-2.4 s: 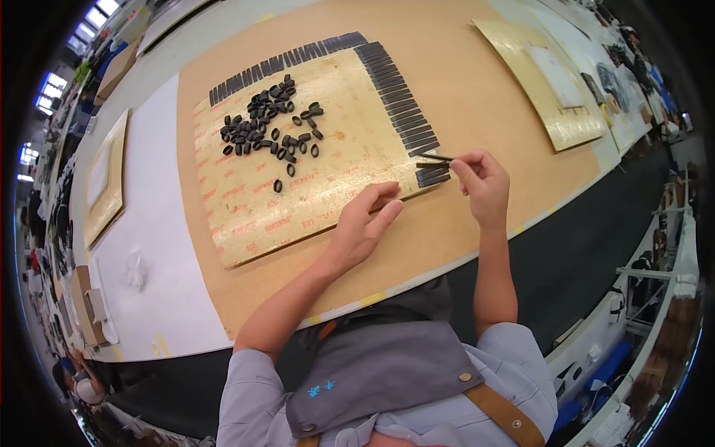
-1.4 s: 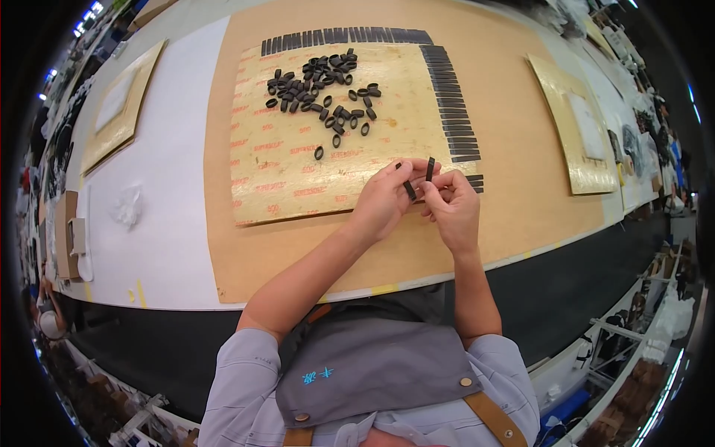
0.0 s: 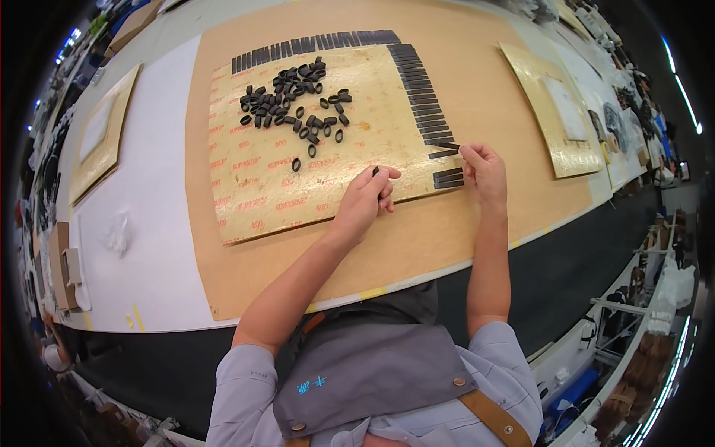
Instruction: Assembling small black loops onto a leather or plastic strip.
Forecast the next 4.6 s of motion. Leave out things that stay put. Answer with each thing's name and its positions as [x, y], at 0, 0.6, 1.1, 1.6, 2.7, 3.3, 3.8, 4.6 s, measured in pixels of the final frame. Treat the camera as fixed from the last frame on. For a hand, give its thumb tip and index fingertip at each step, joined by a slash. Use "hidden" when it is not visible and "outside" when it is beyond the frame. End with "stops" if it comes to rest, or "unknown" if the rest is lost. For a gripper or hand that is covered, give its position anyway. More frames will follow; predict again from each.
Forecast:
bunch of black strips: [377, 179] [383, 179] [389, 180] [382, 180] [408, 193] [419, 198] stops
left hand: [385, 170]/[398, 177] [400, 183]/[401, 183] [391, 168]/[409, 180] [395, 178]/[405, 181] [414, 194]/[411, 185] [414, 208]/[416, 188] stops
right hand: [464, 146]/[465, 151] [455, 147]/[456, 153] [417, 187]/[422, 184] [458, 177]/[459, 169] [457, 190]/[458, 185] [448, 196]/[452, 189] [451, 199]/[451, 194] [445, 202]/[445, 196]

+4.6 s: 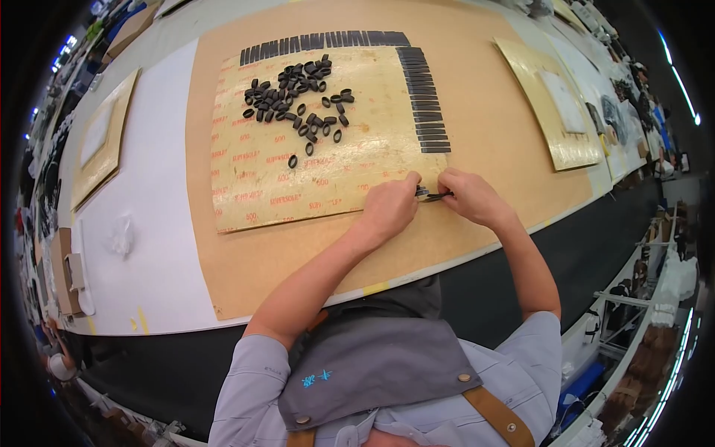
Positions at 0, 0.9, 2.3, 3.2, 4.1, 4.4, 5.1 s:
bunch of black strips: [421, 192] [393, 167] [380, 162] [381, 162] [379, 159] [381, 160] [373, 154]
left hand: [414, 200]/[414, 182] [417, 171]/[413, 174] [390, 149]/[402, 156] [394, 152]/[401, 158] [393, 146]/[404, 157] [394, 151]/[405, 157] [387, 144]/[385, 159]
right hand: [446, 196]/[447, 190] [423, 186]/[429, 183] [454, 138]/[456, 145] [441, 120]/[443, 125] [397, 179]/[398, 175] [400, 178]/[399, 173] [414, 164]/[423, 160]

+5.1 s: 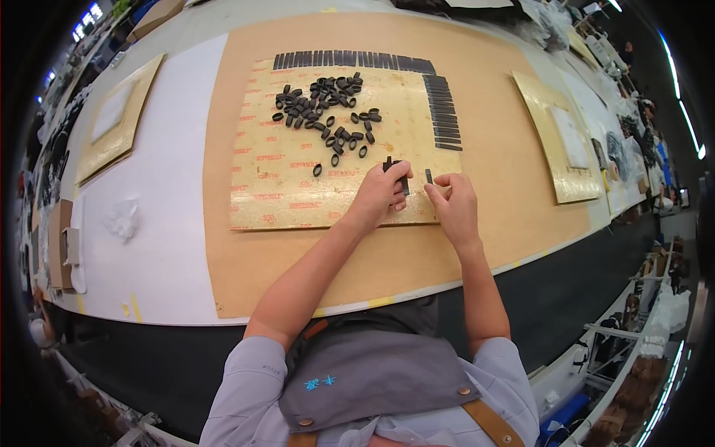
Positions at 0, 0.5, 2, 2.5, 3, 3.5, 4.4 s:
bunch of black strips: [394, 172] [390, 167] [396, 184] [395, 182] [394, 185] [336, 215] [318, 255]
left hand: [409, 164]/[405, 179] [407, 164]/[406, 172] [404, 163]/[412, 175] [411, 170]/[417, 176] [404, 161]/[416, 175] [345, 202]/[350, 214] [334, 253]/[339, 257]
right hand: [431, 186]/[438, 183] [433, 185]/[435, 187] [427, 173]/[427, 179] [454, 134]/[452, 139] [447, 152]/[449, 150] [463, 170]/[471, 161] [411, 190]/[416, 185]

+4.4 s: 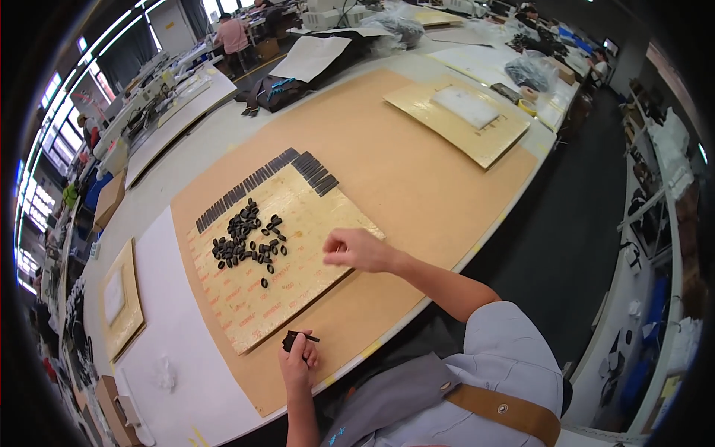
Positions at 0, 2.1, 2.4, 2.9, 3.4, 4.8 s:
bunch of black strips: [293, 341] [305, 340] [309, 340] [311, 340] [315, 337] [320, 334]
left hand: [303, 334]/[311, 335] [310, 329]/[325, 331] [324, 333]/[328, 335] [325, 336]/[328, 339] [329, 335]/[330, 339] [333, 332]/[330, 341]
right hand: [327, 259]/[333, 252] [333, 316]/[333, 316] [331, 329]/[330, 328] [334, 329]/[333, 328] [344, 324]/[339, 323] [338, 325]/[340, 322]

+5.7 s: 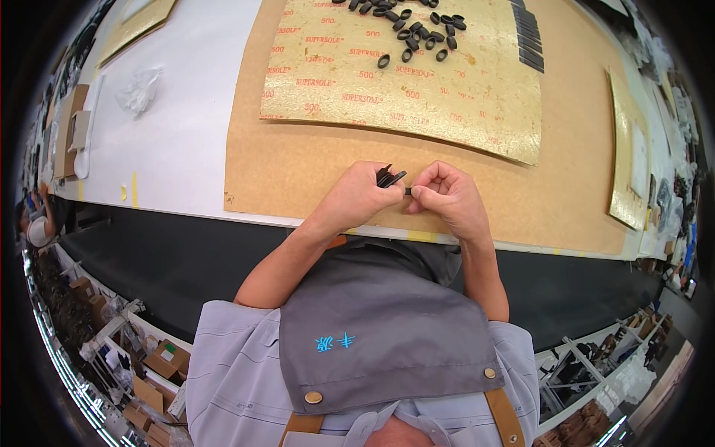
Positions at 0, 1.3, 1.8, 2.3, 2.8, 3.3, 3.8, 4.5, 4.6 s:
bunch of black strips: [388, 178] [385, 182] [364, 164] [370, 166] [353, 142] [353, 162] [368, 155] stops
short black strip: hidden hidden hidden hidden [382, 137] [388, 165] [403, 171] stops
left hand: [402, 188]/[390, 194] [401, 194]/[394, 193] [383, 148]/[390, 161] [385, 162]/[383, 173] [376, 141]/[372, 148] [379, 162]/[379, 165] [396, 171]/[389, 175] stops
right hand: [416, 189]/[420, 186] [407, 199]/[410, 215] [422, 130]/[432, 123] [386, 149]/[383, 156] [389, 151]/[391, 155] [400, 170]/[398, 167] [411, 172]/[407, 171] stops

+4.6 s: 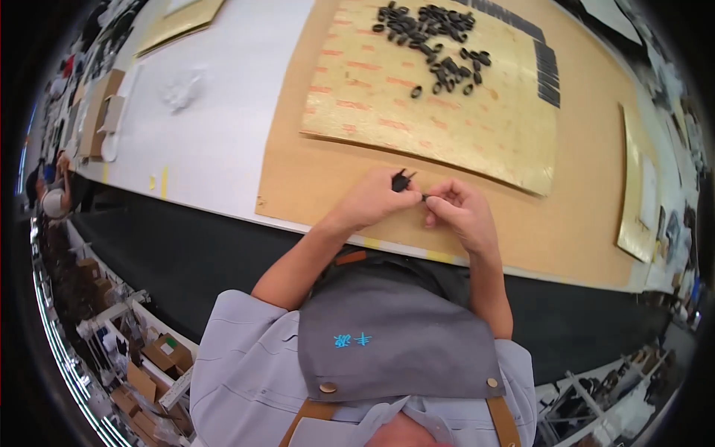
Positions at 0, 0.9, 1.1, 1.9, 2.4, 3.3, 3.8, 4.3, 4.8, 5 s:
bunch of black strips: [401, 181] [408, 183] [408, 184] [408, 184] [406, 184] [399, 177] [403, 175] [400, 175] [388, 167] [391, 170]
left hand: [421, 196]/[414, 196] [420, 201]/[412, 208] [420, 202]/[412, 208] [420, 202]/[413, 206] [418, 201]/[410, 207] [412, 168]/[420, 176] [417, 171]/[426, 174] [414, 169]/[410, 176] [402, 154]/[408, 158] [411, 164]/[413, 177]
right hand: [435, 198]/[434, 197] [437, 203]/[437, 200] [436, 203]/[438, 199] [433, 202]/[437, 199] [444, 196]/[435, 201] [414, 189]/[422, 184] [414, 184]/[421, 182] [417, 187]/[425, 186] [435, 178]/[441, 176] [438, 188]/[439, 183]

